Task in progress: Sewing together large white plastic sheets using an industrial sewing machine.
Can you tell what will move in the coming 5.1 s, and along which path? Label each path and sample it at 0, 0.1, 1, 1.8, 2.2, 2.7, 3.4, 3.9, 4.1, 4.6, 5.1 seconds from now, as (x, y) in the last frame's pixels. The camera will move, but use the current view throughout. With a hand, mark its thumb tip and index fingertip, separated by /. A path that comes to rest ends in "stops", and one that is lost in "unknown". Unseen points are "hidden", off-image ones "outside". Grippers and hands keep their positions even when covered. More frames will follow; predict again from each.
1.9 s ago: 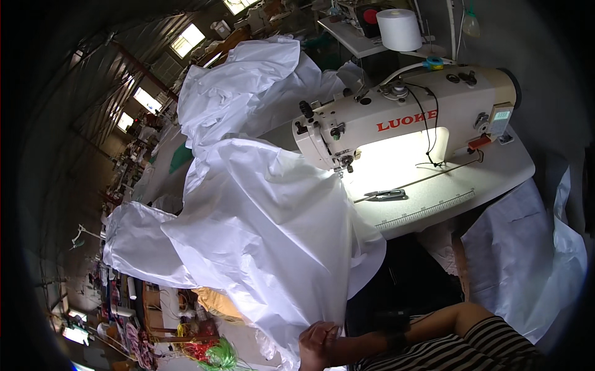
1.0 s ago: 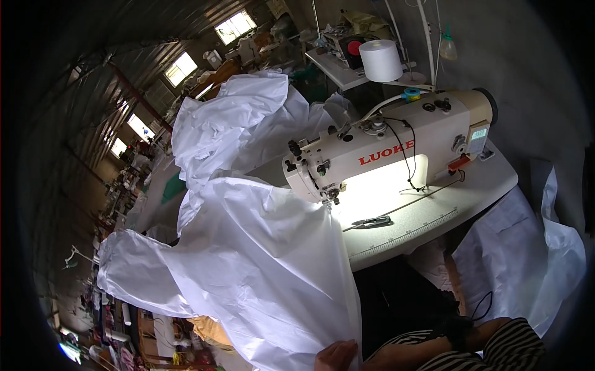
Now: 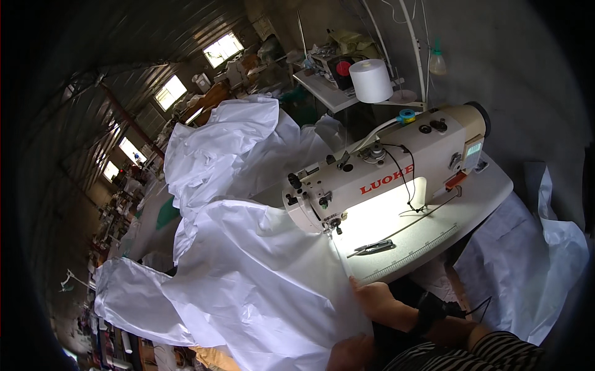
large white plastic sheet with clear panel: (265, 283) (263, 279) (265, 277) (267, 281) (259, 280) (247, 295) (257, 290) (273, 299) (267, 304) (269, 288) (279, 293)
left hand: (371, 346)/(368, 345) (364, 334)/(362, 332) (340, 333)/(323, 321) (324, 361)/(319, 360) outside (305, 370)/outside (335, 364)/(328, 353) unknown
right hand: (359, 294)/(355, 275) (357, 293)/(353, 276) (351, 337)/(356, 327) (334, 335)/(335, 333) (313, 335)/(312, 341) (352, 334)/(350, 335) (335, 356)/(319, 351) (380, 350)/(375, 351) (379, 363)/(376, 366) (388, 369)/outside outside

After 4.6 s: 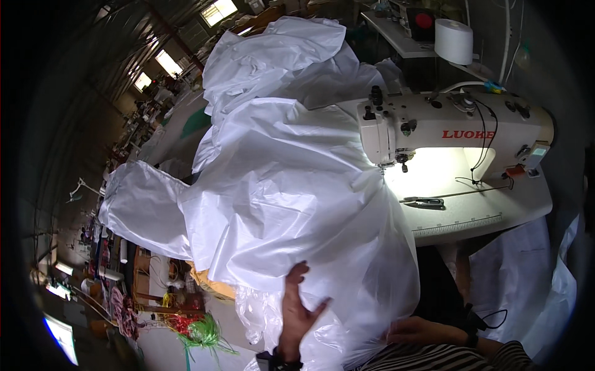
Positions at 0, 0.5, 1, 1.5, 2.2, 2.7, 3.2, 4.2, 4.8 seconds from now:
large white plastic sheet with clear panel: (297, 213) (309, 221) (312, 227) (310, 226) (296, 212) (296, 209) (294, 202) (293, 194) (290, 193)
left hand: (326, 298)/(302, 271) (368, 327)/(366, 322) (367, 327)/(364, 324) (375, 329)/(376, 325) (383, 322)/(385, 315) (397, 272)/(397, 262) (350, 281)/(338, 277) (310, 211)/(293, 202) (308, 204)/(290, 194)
right hand: (393, 340)/(387, 342) (385, 349)/(382, 345) (408, 323)/(415, 313) (387, 351)/(386, 345) (392, 253)/(392, 229) (390, 221)/(392, 200) (399, 270)/(400, 249) (385, 216)/(383, 194) (383, 207)/(379, 185)

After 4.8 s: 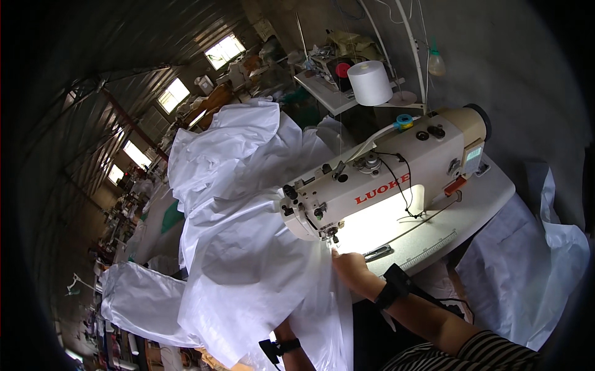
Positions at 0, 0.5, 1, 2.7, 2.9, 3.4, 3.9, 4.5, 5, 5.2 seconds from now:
large white plastic sheet with clear panel: (258, 278) (255, 283) (238, 285) (241, 306) (241, 308) (248, 311) (256, 297) (244, 300) (248, 289) (250, 290)
left hand: (276, 284)/(259, 279) (334, 344)/(326, 341) (289, 360)/(281, 347) outside outside outside (241, 356)/(222, 347) (291, 360)/(285, 360) (276, 338)/(271, 332) outside/(238, 368)
right hand: (344, 266)/(334, 248) (365, 302)/(366, 302) (334, 324)/(322, 319) (354, 342)/(355, 338) (358, 341)/(360, 335) (347, 343)/(341, 332) (364, 363)/(360, 361) (298, 322)/(293, 315) (312, 326)/(311, 321) (320, 333)/(320, 330)

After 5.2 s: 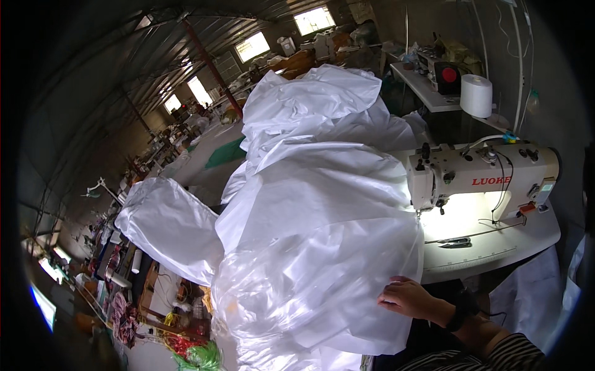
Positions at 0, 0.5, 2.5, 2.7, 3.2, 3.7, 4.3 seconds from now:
large white plastic sheet with clear panel: (321, 241) (315, 260) (300, 277) (306, 281) (322, 251) (334, 231) (341, 247)
left hand: (266, 329)/(260, 322) outside outside outside (325, 282)/(313, 261) (317, 241)/(312, 233) (393, 332)/(391, 327)
right hand: (381, 306)/(382, 303) (323, 344)/(319, 337) (418, 278)/(411, 278) (408, 286)/(403, 288) (404, 347)/(405, 337) (397, 356)/(392, 353) (413, 349)/(405, 347)

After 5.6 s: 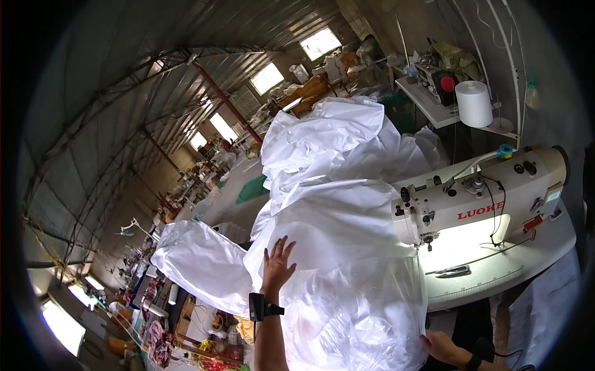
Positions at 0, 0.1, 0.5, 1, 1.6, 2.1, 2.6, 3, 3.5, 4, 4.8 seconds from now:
large white plastic sheet with clear panel: (339, 269) (339, 269) (343, 267) (343, 280) (342, 302) (337, 304) (334, 299) (334, 296) (330, 294) (328, 294) (324, 286)
left hand: (290, 267)/(292, 245) (291, 277)/(293, 252) (253, 236)/(257, 234) outside (366, 311)/(364, 305) (416, 291)/(419, 275) (419, 289)/(422, 276) (417, 278)/(420, 268) (415, 275)/(419, 266) (416, 275)/(419, 266) (405, 270)/(410, 260)
right hand: (421, 340)/(423, 338) (420, 340)/(422, 337) (417, 338)/(419, 336) (427, 343)/(432, 331) (429, 350)/(429, 346) (433, 329)/(432, 327) (431, 313)/(432, 301) (431, 297)/(437, 293) (427, 281)/(430, 278) (424, 281)/(424, 277) (420, 278)/(418, 263)

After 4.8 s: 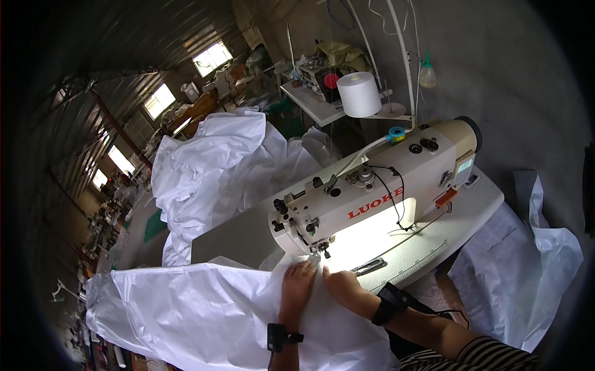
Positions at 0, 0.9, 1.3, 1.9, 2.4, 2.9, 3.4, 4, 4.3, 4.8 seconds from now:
large white plastic sheet with clear panel: (237, 315) (249, 318) (243, 318) (244, 317) (246, 323) (246, 325) (251, 329) (250, 326) (248, 323) (247, 320)
left hand: (314, 278)/(316, 267) (344, 347)/(339, 340) (321, 370)/(320, 367) outside outside outside outside outside (378, 369)/(374, 370) (378, 370)/(374, 369)
right hand: (334, 281)/(327, 267) (365, 347)/(367, 342) (353, 368)/(339, 362) (342, 355)/(343, 351) outside (370, 357)/(387, 348) outside (369, 353)/(361, 347) (343, 325)/(349, 299) (358, 317)/(348, 297)

